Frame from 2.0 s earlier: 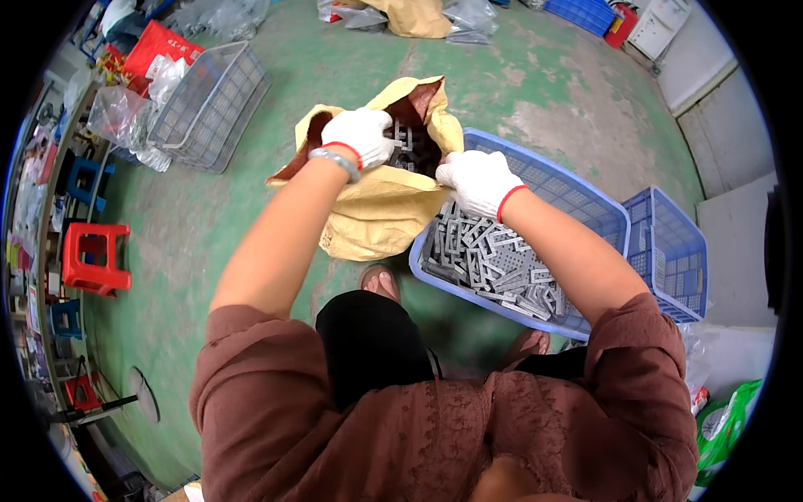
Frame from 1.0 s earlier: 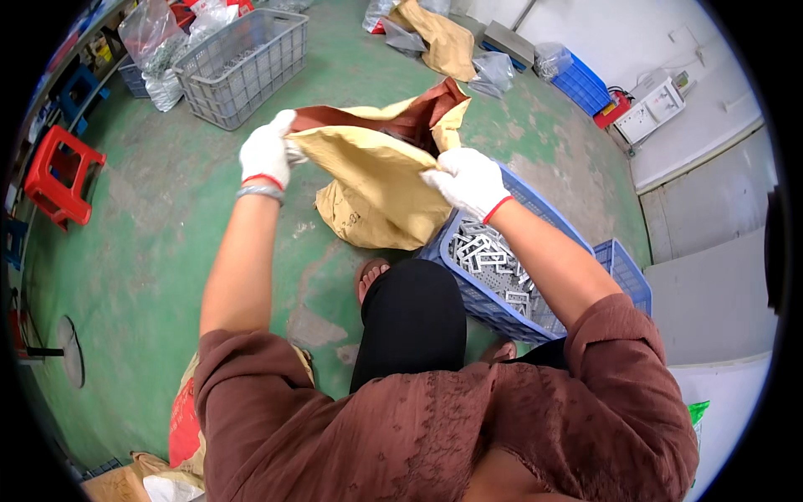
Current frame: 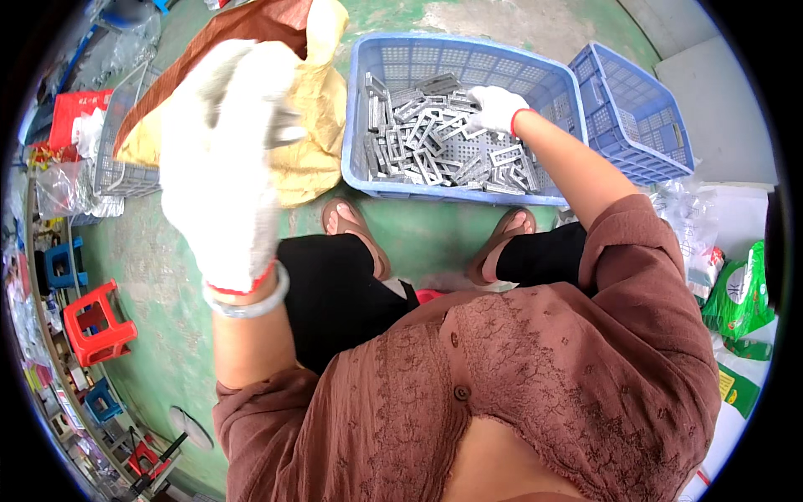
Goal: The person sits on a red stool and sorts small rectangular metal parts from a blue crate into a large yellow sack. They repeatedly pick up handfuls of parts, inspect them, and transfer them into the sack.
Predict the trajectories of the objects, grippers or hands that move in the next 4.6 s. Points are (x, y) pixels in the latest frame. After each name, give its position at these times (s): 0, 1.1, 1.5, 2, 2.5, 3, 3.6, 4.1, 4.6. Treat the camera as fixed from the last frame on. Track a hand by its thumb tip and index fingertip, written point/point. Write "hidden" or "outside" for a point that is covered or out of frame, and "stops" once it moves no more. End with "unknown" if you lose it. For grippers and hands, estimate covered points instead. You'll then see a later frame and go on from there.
handful of rectangular metal parts: hidden hidden hidden hidden hidden (442, 124) (483, 87) (516, 131) (526, 117)
left hand: (259, 75)/(252, 51) (389, 110)/(370, 96) (387, 119)/(369, 104) (393, 125)/(380, 106) (396, 121)/(385, 104) (402, 131)/(388, 114) (426, 61)/(431, 91) (461, 88)/(480, 89) (437, 81)/(460, 87)
right hand: (470, 125)/(471, 99) (408, 113)/(406, 105) (417, 119)/(411, 108) (436, 136)/(430, 131) (429, 148)/(413, 113) (439, 148)/(441, 133) (484, 117)/(462, 102) (531, 154)/(500, 129) (550, 116)/(513, 102)

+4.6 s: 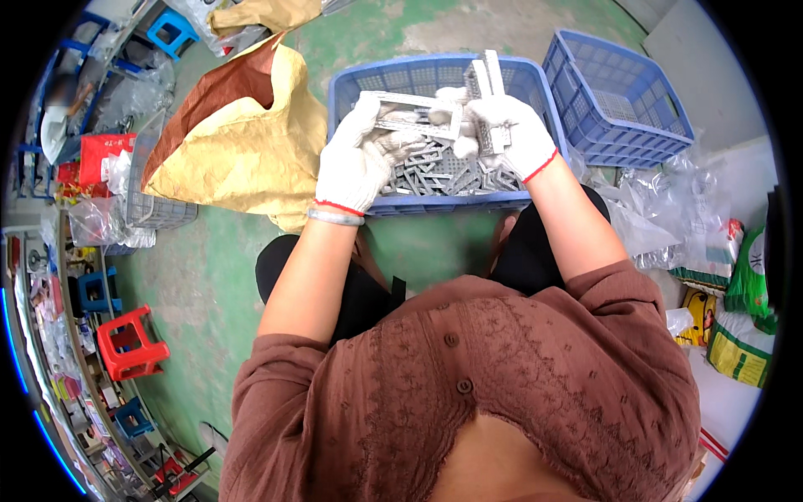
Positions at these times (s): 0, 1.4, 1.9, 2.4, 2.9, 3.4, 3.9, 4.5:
handful of rectangular metal parts: (454, 113) (475, 103) (469, 105) (456, 118) (445, 141) (443, 148) (437, 182) (435, 159)
left hand: (364, 102)/(389, 102) (400, 126)/(405, 99) (398, 126)/(398, 93) (378, 115)/(382, 104) (419, 120)/(420, 102) (403, 116)/(411, 109) (417, 154)/(433, 136) (401, 128)/(411, 105)
right hand: (475, 105)/(445, 103) (503, 80)/(482, 77) (497, 83)/(478, 78) (472, 107)/(456, 86) (445, 162)/(424, 151) (455, 143)/(426, 153) (440, 171)/(408, 187) (457, 93)/(410, 167)

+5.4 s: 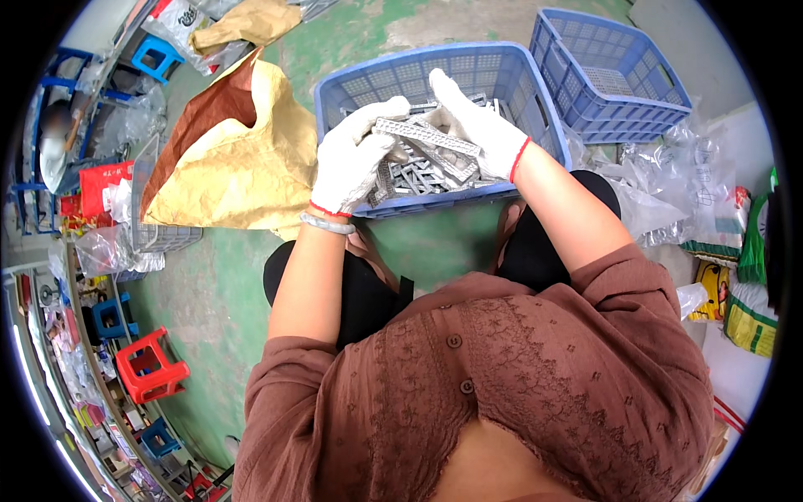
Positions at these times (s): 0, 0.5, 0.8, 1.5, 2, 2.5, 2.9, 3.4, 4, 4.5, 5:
handful of rectangular metal parts: (427, 143) (429, 154) (427, 152) (403, 141) (404, 129) (402, 134) (398, 135) (378, 168) (365, 160) (329, 141) hidden
left hand: (390, 135)/(399, 107) (395, 140)/(406, 115) (395, 137)/(405, 113) (359, 128)/(357, 97) (376, 142)/(373, 105) (386, 153)/(397, 117) (378, 147)/(391, 111) (339, 121)/(368, 112) (331, 117)/(352, 103) (276, 113)/(292, 90) (183, 77)/(166, 75)
right hand: (433, 81)/(410, 135) (429, 88)/(401, 116) (432, 93)/(403, 112) (434, 88)/(421, 110) (436, 130)/(420, 126) (446, 122)/(426, 95) (447, 125)/(423, 99) (417, 152)/(387, 119) (631, 157)/(632, 151) (630, 189)/(633, 187) (608, 118)/(597, 101)

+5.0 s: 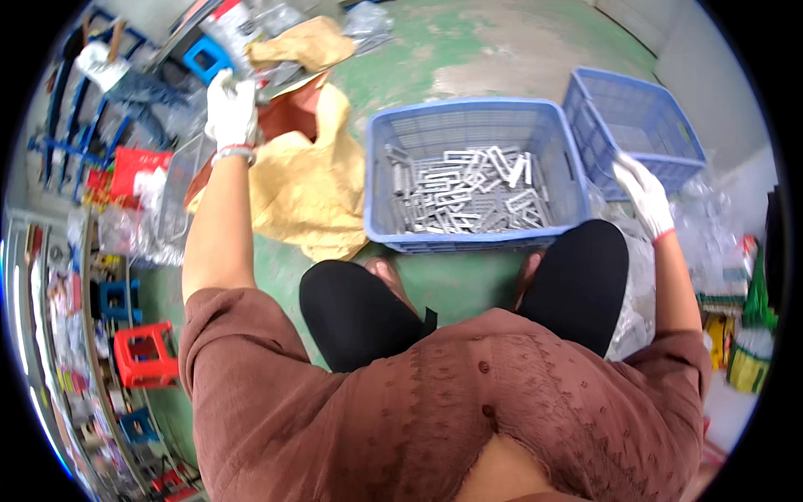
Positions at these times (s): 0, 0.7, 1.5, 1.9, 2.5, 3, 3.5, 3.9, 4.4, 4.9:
left hand: (247, 87)/(229, 80) (423, 152)/(391, 103) (511, 135)/(456, 76) (507, 106)/(484, 92) (446, 154)/(424, 162) (414, 180)/(396, 192) (417, 204)/(401, 189) stops
right hand: (623, 171)/(615, 156) (558, 77)/(442, 75) (588, 97)/(485, 74) (583, 97)/(482, 75) (489, 117)/(482, 126) (507, 194)/(514, 180) (474, 175)/(459, 155) (475, 174)/(463, 159) (472, 175)/(469, 171) (441, 196)/(433, 159)

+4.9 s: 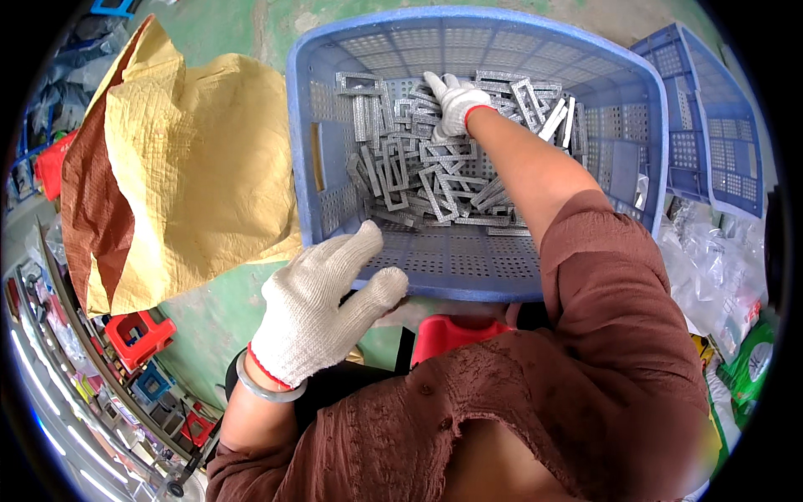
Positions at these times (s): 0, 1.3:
right hand: (439, 139)/(430, 77) (440, 170)/(431, 108)

